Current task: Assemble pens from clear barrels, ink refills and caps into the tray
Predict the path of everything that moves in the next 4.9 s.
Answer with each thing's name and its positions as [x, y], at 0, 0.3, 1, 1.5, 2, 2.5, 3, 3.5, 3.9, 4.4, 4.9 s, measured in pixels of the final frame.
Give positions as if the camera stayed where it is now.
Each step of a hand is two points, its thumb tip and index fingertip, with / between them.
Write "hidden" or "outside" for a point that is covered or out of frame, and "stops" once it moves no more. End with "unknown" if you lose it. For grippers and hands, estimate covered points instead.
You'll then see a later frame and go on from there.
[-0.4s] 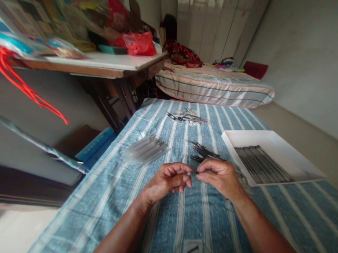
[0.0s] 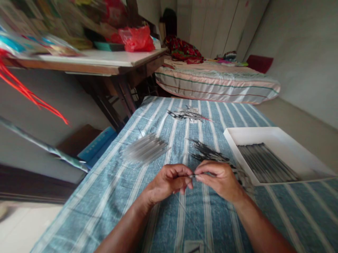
clear pen barrel: [185, 177] [186, 179] [189, 176] [190, 175] [190, 176] [189, 177] [188, 175] [190, 173] [173, 166] [172, 163] [172, 162]
small black end plug: [194, 175] [194, 177] hidden hidden hidden hidden hidden hidden [179, 147] [167, 142] [165, 144]
left hand: [193, 180]/[194, 180] [195, 182]/[195, 183] [196, 179]/[192, 178] [195, 179]/[191, 176] [195, 181]/[192, 178] [194, 183]/[193, 175] [191, 181]/[193, 181] [193, 177]/[190, 179] [182, 161]/[175, 167] [178, 154]/[172, 160] [178, 157]/[172, 158]
right hand: [198, 177]/[195, 178] [197, 178]/[194, 180] [195, 176]/[194, 183] [194, 173]/[200, 184] [193, 174]/[201, 184] [194, 175]/[201, 185] [197, 172]/[203, 183] [195, 168]/[203, 178] [215, 159]/[217, 165] [223, 169]/[220, 170] [213, 167]/[213, 168]

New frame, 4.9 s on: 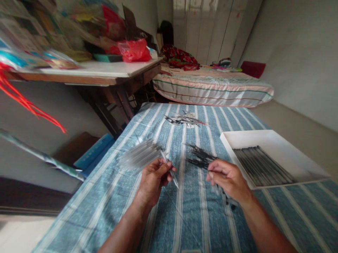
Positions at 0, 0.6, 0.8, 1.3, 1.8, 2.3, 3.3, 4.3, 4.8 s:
clear pen barrel: [169, 168] [170, 168] [170, 168] [173, 169] [167, 164] [171, 166] [173, 167] [179, 172] [175, 171]
small black end plug: [161, 150] [154, 156] [154, 156] [156, 158] [151, 155] [156, 156] [158, 156] [164, 157] [161, 158]
small black pen part: [208, 171] [197, 181] [194, 182] [190, 181] [207, 168] hidden hidden hidden hidden
clear and black pen cap: hidden hidden hidden hidden hidden hidden hidden [195, 190] [188, 184]
left hand: [174, 163]/[169, 164] [174, 164]/[171, 165] [175, 165]/[171, 166] [179, 166]/[175, 168] [174, 163]/[170, 164] [176, 163]/[174, 166] [178, 165]/[175, 166] [183, 170]/[181, 172] [181, 167]/[178, 171]
right hand: [209, 172]/[209, 173] [199, 182]/[199, 181] [196, 186]/[197, 183] [192, 186]/[193, 183] [209, 172]/[205, 170] [216, 184]/[217, 186] [209, 192]/[216, 192] [197, 194]/[201, 198] [193, 187]/[193, 196]

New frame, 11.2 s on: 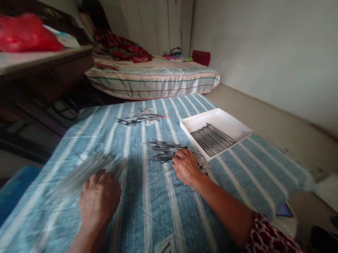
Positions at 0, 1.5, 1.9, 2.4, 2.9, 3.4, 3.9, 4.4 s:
clear pen barrel: hidden [136, 182] [138, 184] [139, 200] [136, 184] [140, 185] [146, 190] [150, 194]
black ink refill: hidden [163, 167] [160, 172] [155, 191] hidden hidden hidden hidden
small black end plug: hidden hidden hidden hidden hidden hidden [171, 175] [162, 183]
left hand: [115, 179]/[115, 180] [141, 186]/[147, 179] [141, 189]/[148, 183] [147, 201]/[152, 203] [139, 185]/[142, 183] [142, 186]/[148, 172] [148, 192]/[156, 178] [154, 197]/[162, 183]
right hand: [173, 164]/[174, 165] [173, 166]/[170, 170] [172, 169]/[169, 173] [164, 185]/[167, 193] [186, 153]/[182, 154] [185, 167]/[183, 164] [172, 176]/[172, 178] [165, 184]/[163, 184]

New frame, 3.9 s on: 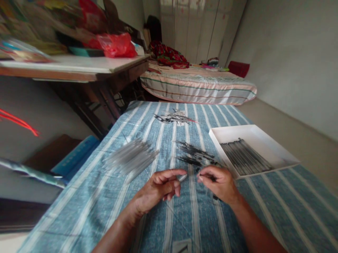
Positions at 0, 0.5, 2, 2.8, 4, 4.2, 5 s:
clear pen barrel: [177, 181] [180, 186] [182, 191] [182, 189] [183, 188] [183, 188] [175, 180]
small black end plug: [199, 176] [192, 180] [191, 187] [191, 186] hidden hidden [183, 173]
left hand: [180, 183]/[185, 174] [184, 190]/[191, 181] [185, 194]/[190, 196] [185, 193]/[189, 196] [186, 193]/[190, 198] [187, 193]/[189, 197] [181, 181]/[180, 187]
right hand: [200, 177]/[200, 179] [196, 182]/[193, 181] [192, 186]/[197, 197] [190, 188]/[194, 193] [190, 184]/[202, 195] [192, 182]/[203, 194] [200, 170]/[198, 173]

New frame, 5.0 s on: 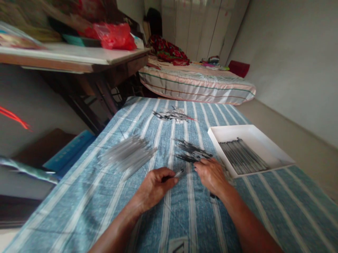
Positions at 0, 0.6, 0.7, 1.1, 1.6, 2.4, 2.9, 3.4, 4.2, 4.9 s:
clear pen barrel: [173, 178] [166, 172] [165, 172] [160, 174] [164, 167] [172, 172] [168, 161] [170, 163] [196, 153] [239, 157]
small black end plug: [182, 171] [173, 161] [171, 158] [159, 152] [151, 152] [157, 154] [156, 152] [160, 154] hidden hidden
clear and black pen cap: hidden hidden hidden [209, 172] [204, 184] [189, 187] [183, 173] [184, 174] [207, 161] hidden
left hand: [179, 179]/[178, 185] [174, 171]/[170, 180] [171, 168]/[169, 178] [166, 162]/[163, 169] [165, 160]/[166, 166] [171, 162]/[171, 167] [172, 164]/[169, 163] [176, 164]/[172, 164] [176, 162]/[172, 161] [146, 160]/[144, 158]
right hand: [198, 168]/[196, 172] [201, 165]/[199, 166] [205, 163]/[202, 165] [210, 171]/[210, 175] [205, 187]/[207, 191] [189, 191]/[191, 198] [184, 178]/[184, 181] [184, 179]/[188, 186] [208, 161]/[205, 165] [240, 159]/[243, 164]

